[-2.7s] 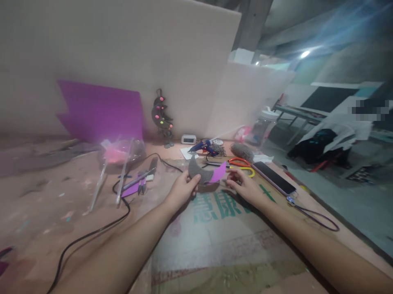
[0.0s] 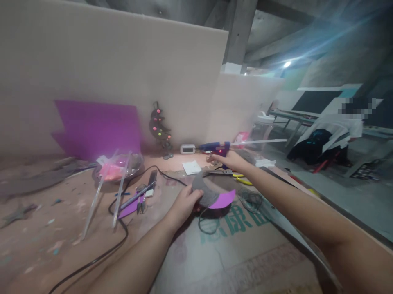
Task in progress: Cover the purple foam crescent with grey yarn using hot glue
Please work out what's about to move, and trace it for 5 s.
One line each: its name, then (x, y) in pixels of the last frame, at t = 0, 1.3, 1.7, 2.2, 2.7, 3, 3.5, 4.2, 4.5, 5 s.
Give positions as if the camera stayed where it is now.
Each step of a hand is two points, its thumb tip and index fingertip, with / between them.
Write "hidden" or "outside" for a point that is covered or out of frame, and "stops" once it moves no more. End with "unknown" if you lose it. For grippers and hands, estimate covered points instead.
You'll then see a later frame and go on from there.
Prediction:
purple foam crescent wrapped in grey yarn: (210, 197) (195, 182) stops
blue hot glue gun: (217, 148) (231, 179) (231, 184) (228, 186) (227, 185) (227, 185) (228, 186) (229, 183) (230, 183) (231, 180)
left hand: (204, 192)/(203, 194) (188, 180)/(188, 184) (191, 179)/(188, 183) (192, 179)/(189, 182) (194, 180)/(190, 183) (194, 180)/(191, 183) stops
right hand: (212, 156)/(210, 160) (226, 186)/(225, 190) (227, 195)/(227, 197) (225, 197)/(228, 199) (225, 195)/(225, 196) (224, 194)/(225, 195) (224, 195)/(222, 196) (225, 191)/(221, 191) (225, 190)/(223, 190) (226, 187)/(228, 192)

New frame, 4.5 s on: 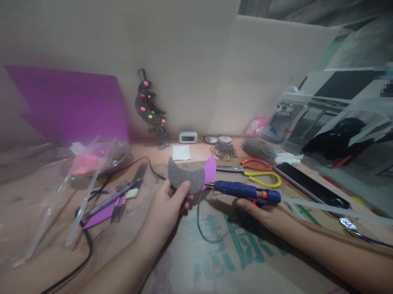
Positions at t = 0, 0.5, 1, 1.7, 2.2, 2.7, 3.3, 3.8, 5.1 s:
purple foam crescent wrapped in grey yarn: (193, 180) (194, 179) (195, 180) (197, 182) (198, 184) (197, 189) (201, 190) (201, 190) (190, 176)
blue hot glue gun: (246, 191) (246, 188) (247, 184) (247, 182) (247, 180) (253, 169) (249, 167) (212, 139) (194, 146)
left hand: (193, 181)/(187, 185) (194, 182)/(188, 184) (196, 183)/(189, 184) (197, 184)/(190, 184) (197, 187)/(192, 190) (193, 186)/(191, 190) (196, 190)/(195, 188) (196, 188)/(192, 188) (186, 178)/(184, 183)
right hand: (236, 197)/(231, 195) (237, 193)/(239, 199) (237, 190)/(234, 191) (238, 187)/(237, 187) (239, 186)/(239, 188) (247, 172)/(241, 189) (246, 171)/(239, 179) (213, 146)/(217, 149) (223, 167)/(208, 173)

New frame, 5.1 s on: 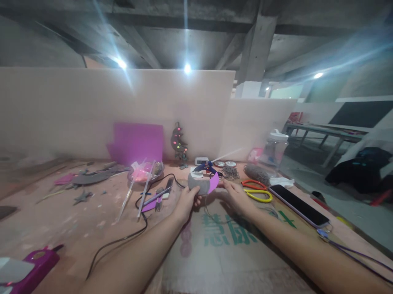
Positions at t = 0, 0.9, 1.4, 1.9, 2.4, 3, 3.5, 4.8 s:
purple foam crescent wrapped in grey yarn: (203, 185) (210, 190) (207, 192) (211, 204) (213, 203) (210, 198) (208, 192) (209, 197)
left hand: (201, 186)/(199, 190) (209, 194)/(207, 192) (205, 193)/(202, 181) (204, 204)/(209, 198) (208, 211)/(211, 199) (207, 207)/(207, 199) (204, 202)/(202, 195) (205, 207)/(203, 199)
right hand: (223, 180)/(215, 186) (214, 210)/(215, 213) (219, 199)/(220, 207) (221, 200)/(224, 210) (222, 196)/(225, 208) (232, 188)/(231, 197) (231, 189)/(228, 194) (231, 191)/(225, 184)

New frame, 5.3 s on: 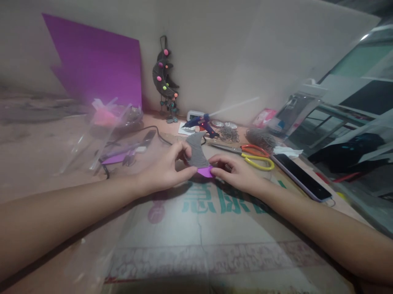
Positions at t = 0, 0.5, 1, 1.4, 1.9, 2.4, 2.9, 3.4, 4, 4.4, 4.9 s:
purple foam crescent wrapped in grey yarn: (199, 158) (202, 156) (202, 156) (202, 157) (200, 160) (202, 162) (202, 162) (200, 153) (201, 148) (200, 148) (206, 142)
left hand: (195, 168)/(191, 158) (195, 167)/(200, 150) (190, 162)/(200, 152) (191, 161)/(199, 151) (185, 166)/(200, 153) (195, 165)/(197, 159) (194, 165)/(197, 159) (194, 159)/(195, 152) (196, 164)/(199, 154) (196, 163)/(199, 156) (191, 162)/(197, 140)
right hand: (211, 170)/(207, 167) (211, 170)/(209, 171) (211, 170)/(209, 171) (213, 165)/(212, 169) (212, 168)/(211, 174) (211, 172)/(209, 176) (211, 168)/(210, 172) (213, 165)/(213, 168) (217, 161)/(219, 167) (217, 160)/(219, 167) (222, 154)/(222, 160)

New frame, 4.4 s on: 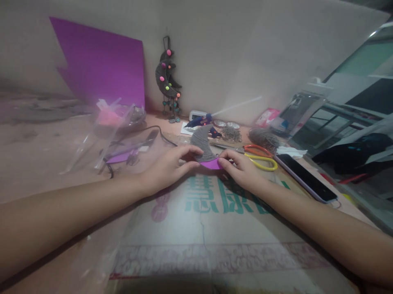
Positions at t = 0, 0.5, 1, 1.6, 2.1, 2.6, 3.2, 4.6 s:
purple foam crescent wrapped in grey yarn: (203, 148) (208, 142) (218, 134) (212, 138) (211, 139) (210, 139) (206, 144) (205, 155)
left hand: (198, 163)/(201, 155) (194, 161)/(200, 140) (190, 158)/(197, 149) (195, 160)/(199, 155) (188, 158)/(196, 158) (191, 156)/(196, 154) (193, 158)/(198, 150) (199, 167)/(203, 152)
right hand: (219, 160)/(222, 167) (225, 154)/(225, 159) (231, 147)/(231, 154) (228, 152)/(227, 157) (227, 152)/(226, 157) (227, 154)/(225, 158) (223, 157)/(223, 162) (216, 165)/(213, 155)

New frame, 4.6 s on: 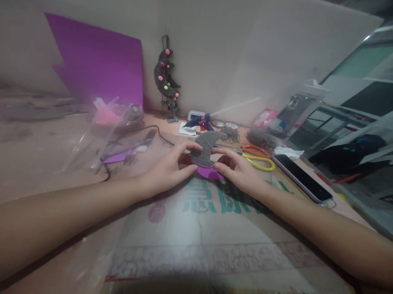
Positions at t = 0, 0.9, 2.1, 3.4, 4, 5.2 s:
purple foam crescent wrapped in grey yarn: (203, 155) (204, 155) (207, 162) (211, 152) (210, 153) (209, 153)
left hand: (197, 167)/(201, 152) (198, 167)/(201, 152) (200, 169)/(205, 160) (188, 154)/(192, 148) (189, 155)/(193, 148) (193, 156)/(195, 151)
right hand: (214, 165)/(212, 155) (214, 167)/(209, 161) (211, 171)/(213, 174) (216, 160)/(219, 164) stops

